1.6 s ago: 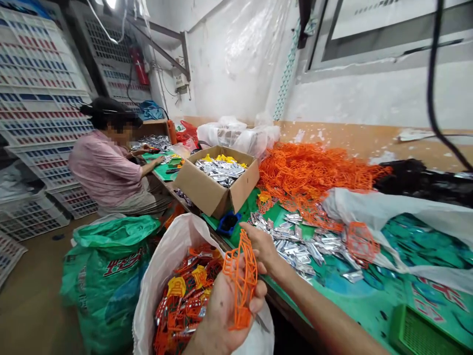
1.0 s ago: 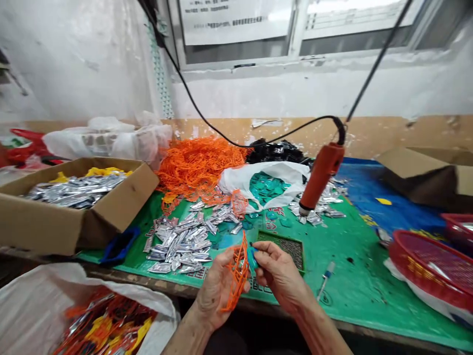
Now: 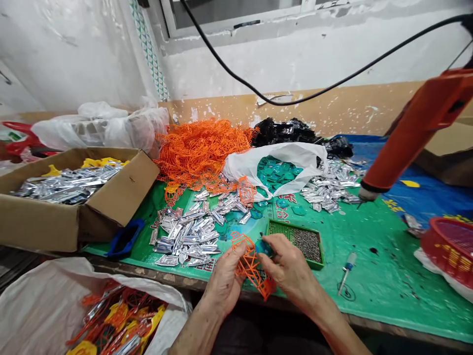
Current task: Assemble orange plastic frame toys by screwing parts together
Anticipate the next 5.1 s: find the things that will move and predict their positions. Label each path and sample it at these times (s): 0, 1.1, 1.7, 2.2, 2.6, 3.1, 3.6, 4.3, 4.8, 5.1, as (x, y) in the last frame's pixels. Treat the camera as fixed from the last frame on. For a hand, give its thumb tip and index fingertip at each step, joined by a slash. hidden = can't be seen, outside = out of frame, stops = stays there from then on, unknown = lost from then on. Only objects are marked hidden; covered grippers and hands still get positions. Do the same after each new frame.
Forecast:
orange plastic toy frame: (251, 264) (248, 256) (252, 253) (256, 256) (256, 259) (257, 264) (258, 264) (263, 267) stops
teal plastic piece: (263, 248) (268, 260) (264, 260) (265, 262) (266, 266) (265, 268) (268, 270) (271, 274) (270, 268) (268, 266)
orange electric screwdriver: (414, 133) (414, 133) (414, 133) (414, 133) (414, 133) (414, 133) (414, 133) (414, 133) (403, 128) (363, 136)
left hand: (247, 243)/(252, 242) (253, 250)/(259, 251) (256, 252)/(264, 252) (259, 257)/(265, 256) (268, 269)/(266, 259) (272, 273)/(272, 257) (274, 272)/(275, 260) (278, 278)/(282, 263) (276, 273)/(279, 269) (274, 269)/(277, 265)
right hand: (262, 253)/(257, 243) (267, 266)/(260, 248) (263, 264)/(262, 234) (264, 267)/(264, 241) (264, 272)/(266, 248) (265, 279)/(265, 266) (271, 278)/(270, 268) (273, 294)/(270, 268) (363, 157)/(394, 141) (326, 158)/(332, 149)

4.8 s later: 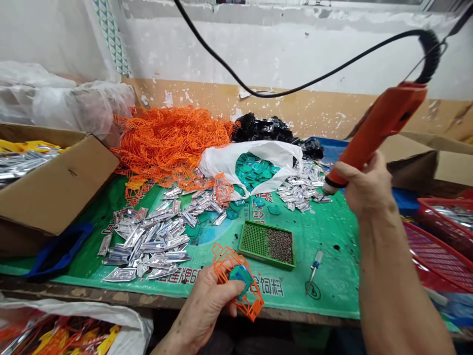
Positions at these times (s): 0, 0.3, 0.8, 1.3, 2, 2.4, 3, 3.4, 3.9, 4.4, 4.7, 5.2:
orange plastic toy frame: (237, 282) (237, 278) (236, 277) (237, 274) (237, 273) (237, 273) (237, 272) (237, 272) (235, 273) (235, 271) stops
teal plastic piece: (241, 278) (240, 274) (239, 272) (241, 270) (241, 269) (240, 268) stops
orange electric screwdriver: (373, 135) (341, 140) (281, 174) (278, 178) (279, 178) (286, 176) (290, 210) (281, 209) (279, 213) (288, 208) (305, 178) (286, 180)
left hand: (247, 284)/(251, 277) (245, 279)/(249, 272) (244, 274)/(246, 271) (246, 272)/(249, 268) (246, 271)/(249, 268) (246, 268)/(247, 262) (245, 271)/(248, 262) (245, 270)/(247, 264) (245, 270)/(245, 272) (245, 268)/(244, 272) (244, 265)/(241, 267) (244, 266)/(241, 268)
right hand: (335, 161)/(361, 147) (302, 160)/(308, 151) (258, 186)/(264, 184) (256, 190)/(259, 189) (255, 192)/(259, 188) (261, 188)/(265, 185) (277, 231)/(287, 194) (270, 234)/(281, 201) (257, 239)/(272, 205) (257, 239)/(263, 212) (273, 193)/(280, 194) (262, 191)/(266, 191)

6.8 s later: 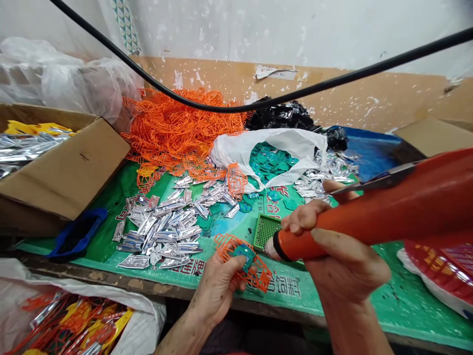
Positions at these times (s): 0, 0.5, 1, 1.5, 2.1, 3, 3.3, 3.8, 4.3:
orange electric screwdriver: (381, 212) (380, 214) (385, 218) (392, 216) (321, 175) (315, 177) (313, 177) (339, 172) (372, 225)
left hand: (248, 255)/(244, 245) (250, 256)/(246, 246) (252, 259)/(250, 256) (253, 257)/(249, 252) (250, 252)/(249, 251) (249, 254)/(248, 253) (249, 253)/(247, 253) (249, 252)/(246, 252) (248, 253)/(244, 250)
right hand: (310, 229)/(329, 206) (305, 232)/(324, 190) (304, 242)/(324, 202) (303, 236)/(319, 198) (284, 184)/(288, 185) (280, 187)/(285, 184) (278, 186)/(284, 185) (294, 184)/(301, 176) (319, 240)/(331, 200)

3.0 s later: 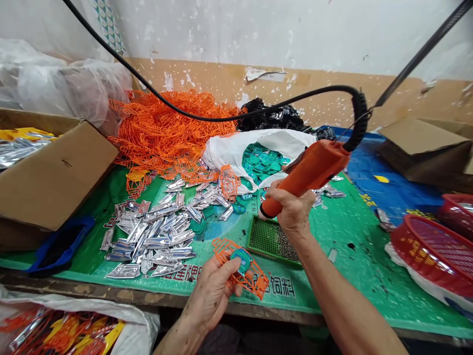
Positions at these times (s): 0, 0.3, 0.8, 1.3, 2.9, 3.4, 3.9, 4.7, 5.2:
orange plastic toy frame: (241, 267) (241, 267) (239, 267) (239, 267) (244, 267) (233, 269) (230, 266) (221, 274) (242, 271)
orange electric screwdriver: (305, 177) (304, 178) (330, 174) hidden hidden (431, 163) (437, 128) stops
left hand: (243, 257)/(242, 256) (242, 256)/(241, 256) (242, 255)/(239, 255) (241, 256)/(237, 253) (250, 263)/(245, 252) (239, 262)/(232, 248) (236, 261)/(231, 248) (217, 251)/(235, 253) (247, 285)/(253, 287)
right hand: (271, 188)/(276, 186) (269, 188)/(275, 187) (284, 186)/(290, 177) (307, 242)/(317, 201) unknown

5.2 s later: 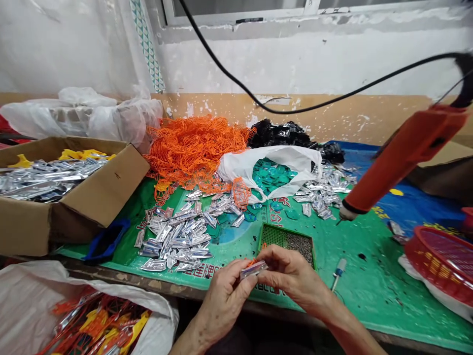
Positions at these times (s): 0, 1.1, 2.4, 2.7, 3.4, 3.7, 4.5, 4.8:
orange plastic toy frame: (253, 265) (278, 274) (281, 279) (281, 279) (279, 278) (283, 270) (279, 276) (275, 275)
silver plastic piece: (253, 269) (287, 285) (289, 301) (289, 303) (283, 293) (280, 288) (276, 293) (271, 292)
left hand: (258, 276)/(264, 281) (267, 299)/(288, 293) (265, 304)/(288, 300) (265, 306)/(288, 302) (266, 304)/(284, 303) (263, 286)/(270, 281) (258, 289)/(270, 294) (253, 285)/(263, 288)
right hand: (254, 275)/(257, 272) (292, 304)/(287, 292) (291, 309)/(286, 301) (293, 309)/(286, 303) (289, 305)/(280, 297) (296, 299)/(288, 289) (293, 305)/(286, 291) (289, 307)/(280, 290)

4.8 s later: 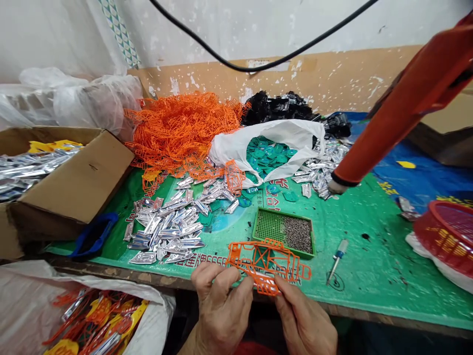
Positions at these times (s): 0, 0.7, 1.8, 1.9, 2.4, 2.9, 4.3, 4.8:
orange plastic toy frame: (268, 264) (267, 266) (270, 269) (270, 270) (272, 271) (264, 272) (238, 275) (237, 284)
orange electric screwdriver: (399, 106) (399, 106) (399, 106) (399, 106) (399, 106) (399, 106) (338, 121) (328, 156)
silver plastic piece: (262, 283) (263, 287) (273, 292) (273, 293) (272, 297) (261, 305) (240, 261) (242, 266)
left hand: (243, 277)/(253, 280) (243, 286)/(255, 278) (258, 294)/(273, 293) (259, 297)/(270, 300) (256, 298)/(266, 310) (257, 301)/(269, 313) (248, 263)/(253, 267) (251, 271)/(254, 278)
right hand: (282, 297)/(273, 280) (282, 295)/(270, 283) (280, 296)/(280, 290) (280, 297)/(279, 290) (286, 302)/(279, 297) (272, 305)/(269, 307) (290, 169)/(300, 156) (281, 186)/(292, 181)

